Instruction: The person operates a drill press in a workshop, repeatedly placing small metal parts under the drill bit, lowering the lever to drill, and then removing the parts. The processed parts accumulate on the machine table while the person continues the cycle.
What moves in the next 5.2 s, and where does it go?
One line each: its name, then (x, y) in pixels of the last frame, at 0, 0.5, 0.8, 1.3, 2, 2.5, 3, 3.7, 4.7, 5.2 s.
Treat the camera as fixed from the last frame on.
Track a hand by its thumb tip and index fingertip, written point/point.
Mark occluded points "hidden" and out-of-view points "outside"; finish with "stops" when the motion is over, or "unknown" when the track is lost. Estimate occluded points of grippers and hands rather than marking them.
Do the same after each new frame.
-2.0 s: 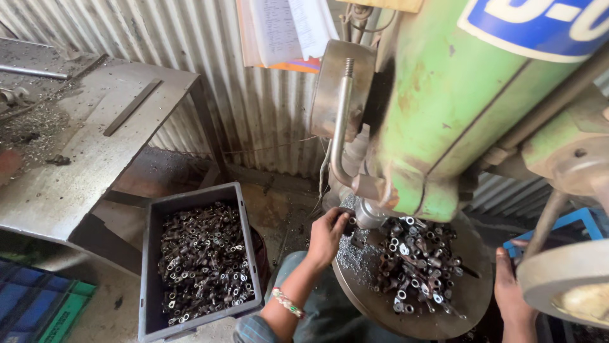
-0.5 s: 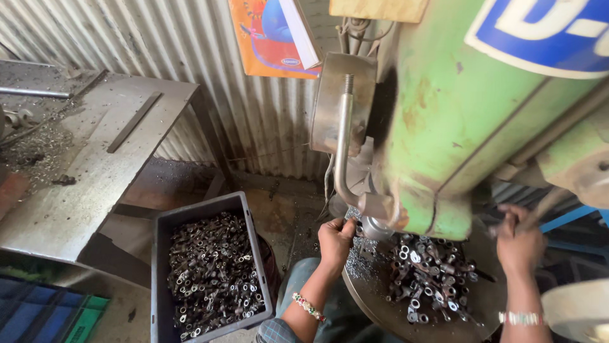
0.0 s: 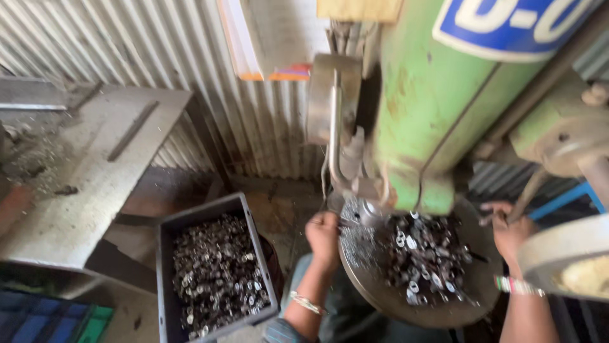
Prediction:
drill press feed lever: (525, 197) (521, 228) (519, 244) (547, 193) (546, 218) (511, 178) (537, 198) (548, 213) (567, 194) (535, 254)
small dark metal rocker arm: hidden hidden hidden (337, 221) (350, 222) (351, 222) (343, 220) (351, 217) (248, 229) hidden
left hand: (332, 208)/(340, 214) (393, 276)/(377, 260) (385, 279)/(376, 270) (335, 216)/(334, 214) (340, 221)/(343, 218) (352, 221)/(354, 221) (341, 213)/(341, 217) (345, 207)/(345, 218) (269, 230)/(285, 227) (394, 284)/(391, 272)
right hand: (495, 208)/(485, 207) (505, 239)/(522, 236) (503, 241)/(505, 252) (503, 242)/(520, 240) (501, 242)/(522, 239) (494, 180)/(502, 174) (502, 213)/(496, 210) (513, 243)/(508, 241) (531, 263)/(544, 256) (511, 251)/(523, 246)

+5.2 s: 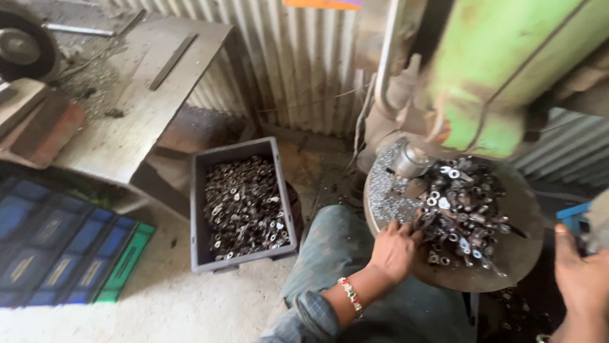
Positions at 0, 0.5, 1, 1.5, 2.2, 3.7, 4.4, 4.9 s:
drill press feed lever: (590, 240) outside outside (588, 136) outside outside outside outside
small dark metal rocker arm: (421, 223) (366, 186) (384, 176) (381, 175) (381, 176) hidden hidden hidden
small dark metal rocker arm: hidden hidden hidden hidden hidden hidden (377, 218) (381, 179)
left hand: (419, 246)/(417, 234) (365, 187)/(363, 181) (383, 176)/(387, 170) (383, 175)/(386, 172) (380, 168)/(375, 179) (426, 241)/(410, 218) (388, 221)/(378, 214) (378, 180)/(378, 184)
right hand: (561, 232)/(577, 229) (558, 231)/(579, 233) (560, 220)/(579, 219) (557, 92)/(562, 88) (560, 219)/(558, 215) (546, 245)/(568, 232) (545, 232)/(576, 210) (545, 221)/(572, 213)

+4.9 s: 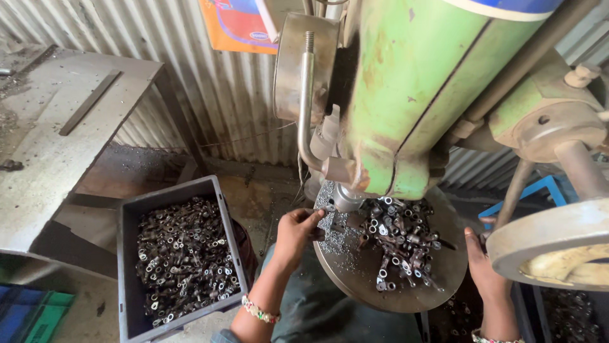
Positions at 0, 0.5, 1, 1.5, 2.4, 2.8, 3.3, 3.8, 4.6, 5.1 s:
drill press feed lever: (512, 195) (508, 194) (479, 156) (514, 196) (515, 191) (516, 188) (500, 225) (512, 192) (484, 156) (518, 200)
small dark metal rocker arm: (324, 211) (328, 207) (325, 203) (326, 205) (331, 206) (294, 226) hidden hidden hidden hidden
small dark metal rocker arm: hidden hidden hidden hidden hidden hidden hidden (311, 207) (329, 206) (311, 203)
left hand: (321, 212)/(322, 215) (331, 206)/(330, 211) (328, 201)/(328, 199) (320, 195)/(319, 207) (327, 191)/(329, 197) (301, 221)/(302, 221) (360, 240)/(354, 233) (310, 206)/(304, 200) (328, 202)/(330, 201) (315, 195)/(312, 207)
right hand: (466, 232)/(484, 223) (470, 207)/(480, 196) (465, 151)/(463, 153) (482, 224)/(482, 220) (461, 166)/(460, 167) (481, 227)/(487, 218) (474, 222)/(481, 220) (472, 224)/(480, 219) (461, 138)/(467, 131) (482, 217)/(479, 214)

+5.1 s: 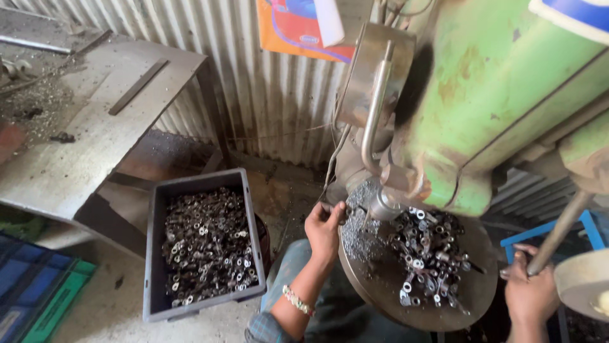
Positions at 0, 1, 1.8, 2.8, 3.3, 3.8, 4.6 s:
drill press feed lever: (558, 233) (521, 181) (520, 255) (548, 233) (525, 184) (549, 224) (546, 223)
small dark metal rocker arm: (338, 210) (358, 208) hidden hidden hidden hidden hidden
small dark metal rocker arm: hidden hidden hidden (359, 214) (356, 213) (341, 206) (356, 219)
left hand: (343, 202)/(339, 213) (363, 201)/(362, 209) (380, 264)/(371, 250) (355, 221)/(359, 208) (356, 215)/(358, 212) (339, 207)/(333, 207) (358, 211)/(355, 217)
right hand: (515, 247)/(512, 243) (492, 146)/(507, 136) (502, 247)/(515, 240) (498, 250)/(517, 247) (500, 172)/(507, 177) (510, 235)/(508, 233) (509, 223)/(508, 221)

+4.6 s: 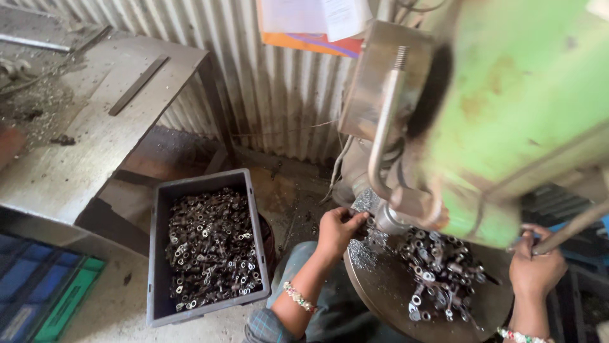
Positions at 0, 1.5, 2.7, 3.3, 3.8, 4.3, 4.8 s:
drill press feed lever: (569, 230) (550, 269) (579, 247) (546, 194) (579, 239) (571, 225) (533, 193)
left hand: (365, 215)/(362, 220) (423, 291)/(408, 279) (360, 229)/(359, 224) (364, 219)/(366, 212) (352, 207)/(345, 220) (364, 212)/(360, 220) (362, 204)/(359, 214)
right hand: (528, 229)/(527, 227) (521, 259)/(537, 255) (521, 259)/(543, 260) (518, 146)/(528, 135) (533, 259)/(531, 257) (527, 226)/(521, 225) (520, 186)/(519, 189)

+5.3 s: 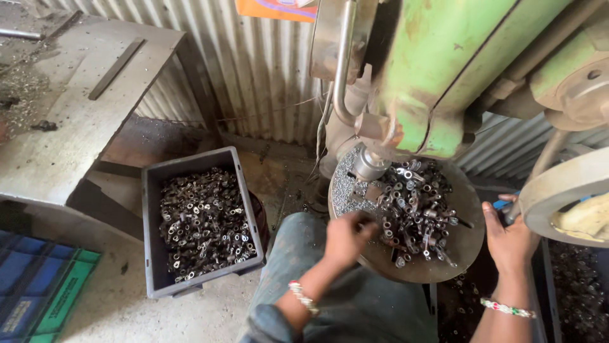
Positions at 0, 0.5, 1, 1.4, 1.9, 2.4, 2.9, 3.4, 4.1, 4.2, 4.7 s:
drill press feed lever: (540, 170) (513, 209) (527, 192) (507, 216) (521, 195) (536, 173) (523, 178) (530, 170) (541, 159) (538, 155) (537, 166)
small dark metal rocker arm: hidden (371, 207) (338, 182) (345, 181) (347, 181) (326, 181) (338, 182) (342, 176) (324, 197) (323, 200) (249, 195)
left hand: (372, 228)/(369, 221) (380, 215)/(374, 213) (339, 185)/(340, 178) (343, 180)/(347, 176) (346, 180)/(350, 175) (330, 173)/(329, 180) (341, 174)/(339, 182) (350, 168)/(347, 175) (318, 193)/(322, 199) (315, 196)/(321, 202) (258, 205)/(277, 195)
right hand: (484, 204)/(503, 203) (487, 205)/(500, 204) (485, 207)/(502, 208) (490, 208)/(495, 206) (478, 97)/(476, 96) (494, 206)/(493, 204) (490, 194)/(487, 194) (484, 104)/(481, 110) (502, 216)/(518, 208) (498, 215)/(520, 198) (491, 223)/(514, 214)

